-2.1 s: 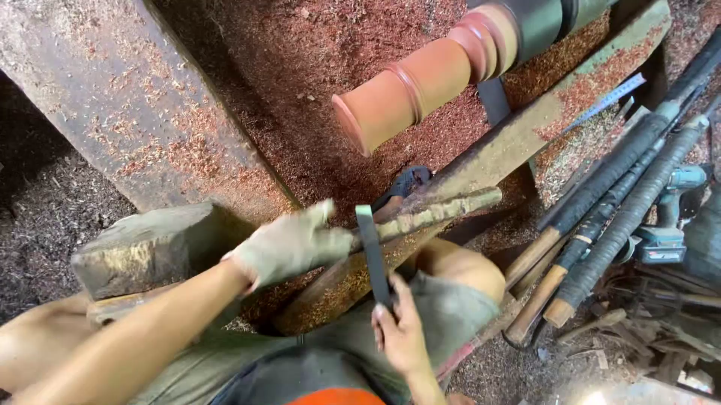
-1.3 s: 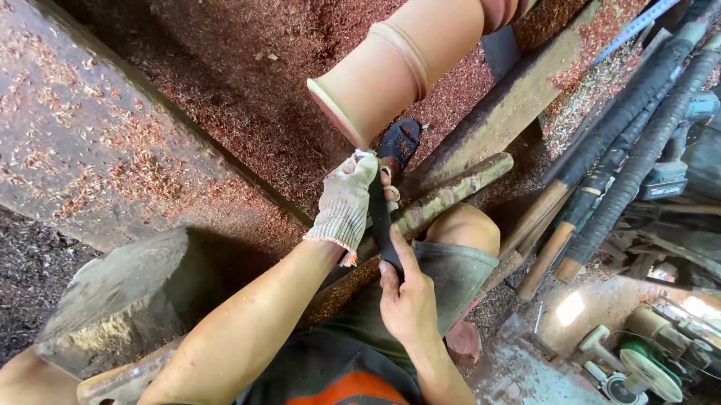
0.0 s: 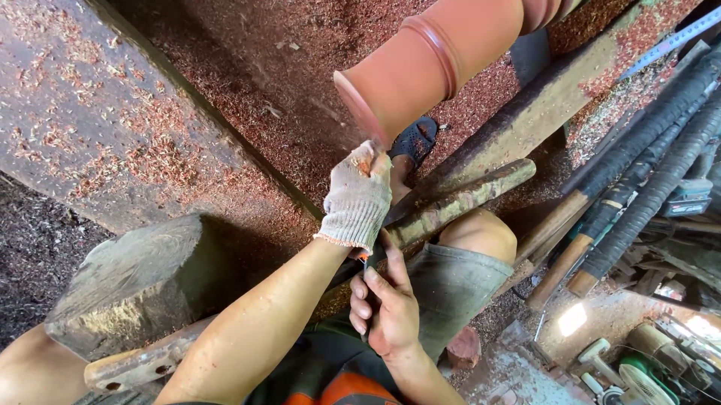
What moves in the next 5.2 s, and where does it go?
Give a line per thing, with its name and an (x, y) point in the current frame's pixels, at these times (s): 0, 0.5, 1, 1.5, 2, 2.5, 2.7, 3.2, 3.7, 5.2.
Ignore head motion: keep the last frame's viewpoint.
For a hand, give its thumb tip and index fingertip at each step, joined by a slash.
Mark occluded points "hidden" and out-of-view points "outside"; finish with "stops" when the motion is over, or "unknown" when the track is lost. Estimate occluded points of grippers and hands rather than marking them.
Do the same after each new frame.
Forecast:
flat dark metal chisel: (373, 245) (373, 251) (372, 243) (386, 227) (396, 219) (385, 231) (381, 237) (375, 250) (374, 254) (410, 236)
left hand: (383, 153)/(386, 152) (381, 157)/(383, 166) (386, 158)/(390, 169) (391, 162)/(393, 167) (396, 157)/(402, 163) (392, 157)/(394, 162) (390, 159)/(392, 166) (384, 159)/(386, 163) (383, 157)/(384, 160) (303, 55)/(319, 82)
right hand: (370, 271)/(379, 232) (373, 272)/(379, 231) (367, 274)/(384, 233) (380, 275)/(395, 234) (398, 270)/(407, 232) (375, 276)/(391, 235) (372, 278)/(389, 236) (372, 278)/(382, 235) (374, 279)/(381, 236) (419, 291)/(427, 253)

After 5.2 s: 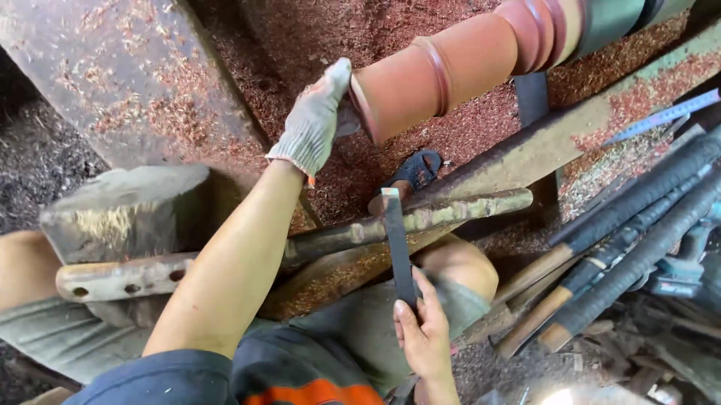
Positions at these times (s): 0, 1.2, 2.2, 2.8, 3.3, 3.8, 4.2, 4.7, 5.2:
flat dark metal chisel: (399, 250) (427, 207) (428, 200) (426, 198) (421, 199) (421, 207) stops
left hand: (341, 63)/(348, 91) (410, 173)/(405, 177) (408, 152)/(414, 152) (406, 151)/(412, 154) (398, 150)/(402, 154) (389, 147)/(395, 161) (382, 145)/(391, 165) (396, 142)/(402, 160) (407, 141)/(413, 160)
right hand: (398, 304)/(412, 270) (438, 241)/(444, 216) (437, 231)/(440, 202) (435, 228)/(439, 197) (433, 230)/(436, 200) (436, 241)/(436, 211) (434, 245)/(435, 214) (428, 237)/(429, 210) (429, 240)/(435, 214)

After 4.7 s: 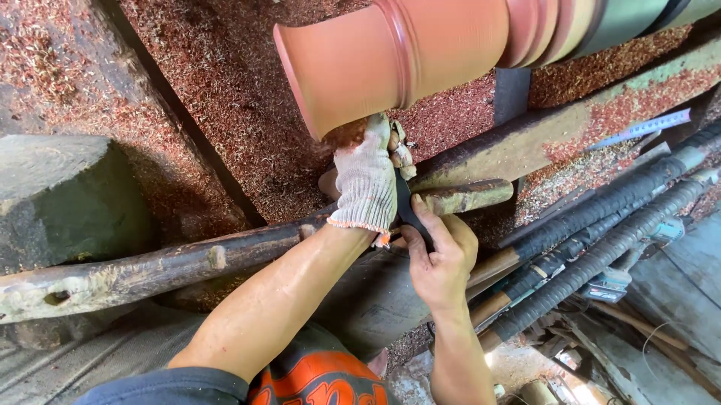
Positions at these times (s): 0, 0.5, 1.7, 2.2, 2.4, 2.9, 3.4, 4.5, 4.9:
left hand: (385, 113)/(389, 135) (399, 114)/(402, 138) (374, 110)/(379, 129) (369, 113)/(377, 138) (371, 116)/(378, 139) (390, 115)/(392, 137) (400, 120)/(404, 139) (392, 120)/(398, 138) (383, 122)/(384, 143)

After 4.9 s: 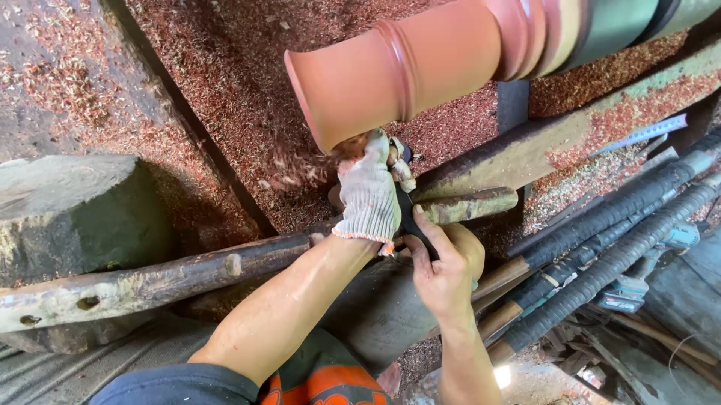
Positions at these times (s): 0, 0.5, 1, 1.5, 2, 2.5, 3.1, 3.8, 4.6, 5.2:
flat dark metal chisel: (406, 208) (402, 208) (406, 209) (410, 210) (415, 202) (432, 207) (433, 221) (424, 203) (423, 193) (421, 191)
left hand: (388, 136)/(389, 155) (370, 130)/(375, 148) (372, 135)/(377, 149) (383, 144)/(386, 157) (413, 131)/(415, 144) (356, 147)/(337, 157) (383, 161)/(375, 81) (401, 147)/(409, 149) (402, 137)/(408, 140) (400, 135)/(406, 140)
right hand: (410, 240)/(416, 211) (410, 237)/(414, 208) (415, 243)/(418, 209) (413, 238)/(417, 210) (418, 236)/(429, 208) (430, 263)/(453, 234) (437, 275)/(452, 248) (438, 242)/(446, 211) (437, 229)/(447, 201) (434, 230)/(443, 201)

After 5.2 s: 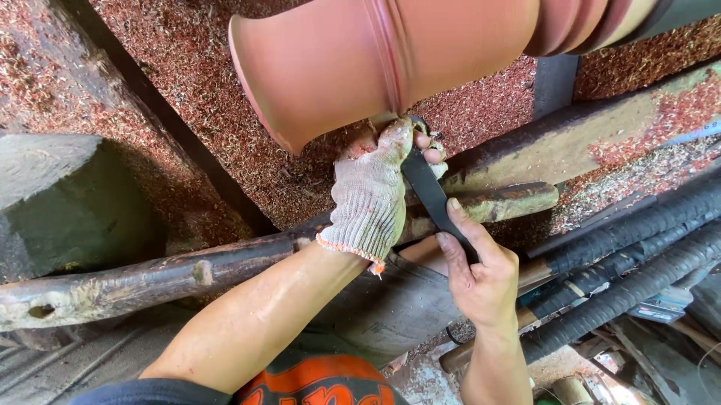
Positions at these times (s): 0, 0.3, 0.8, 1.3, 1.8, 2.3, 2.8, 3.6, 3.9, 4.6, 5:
flat dark metal chisel: (429, 191) (429, 191) (429, 192) (430, 192) (431, 192) (434, 193) (448, 200) (448, 204) (446, 203) (451, 194) (451, 188)
left hand: (407, 123)/(415, 129) (408, 122)/(415, 128) (411, 126)/(418, 130) (411, 123)/(419, 127) (407, 122)/(417, 131) (412, 122)/(418, 127) (443, 128)/(452, 136) (433, 126)/(440, 122) stops
right hand: (443, 235)/(455, 203) (442, 236)/(455, 205) (443, 236)/(457, 206) (443, 237)/(458, 207) (444, 236)/(458, 206) (445, 234)/(462, 208) (454, 249)/(468, 218) (445, 246)/(462, 212) (446, 248)/(460, 214) (459, 247)/(475, 213) (462, 237)/(476, 207)

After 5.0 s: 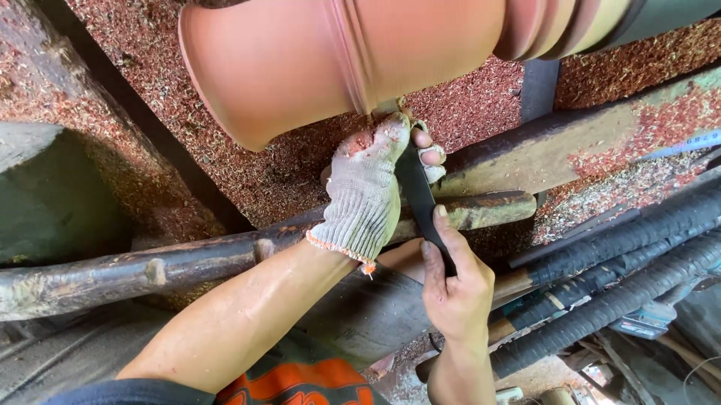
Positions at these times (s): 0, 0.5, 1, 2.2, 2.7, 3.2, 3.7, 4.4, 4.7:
flat dark metal chisel: (418, 191) (417, 191) (420, 193) (439, 177) (434, 174) (426, 182) (411, 202) (386, 226) (368, 221)
left hand: (404, 122)/(409, 127) (406, 125)/(413, 132) (406, 125)/(413, 128) (384, 122)/(396, 122) (383, 121)/(392, 130) (384, 124)/(391, 132) (382, 130)/(382, 156) (374, 129)/(382, 135) (372, 160)/(378, 165)
right hand: (429, 242)/(442, 211) (428, 242)/(442, 212) (427, 244)/(442, 212) (494, 237)/(468, 193) (482, 229)/(459, 189) (456, 230)/(454, 195) (426, 254)/(436, 217) (387, 276)/(403, 232) (356, 292)/(384, 248)

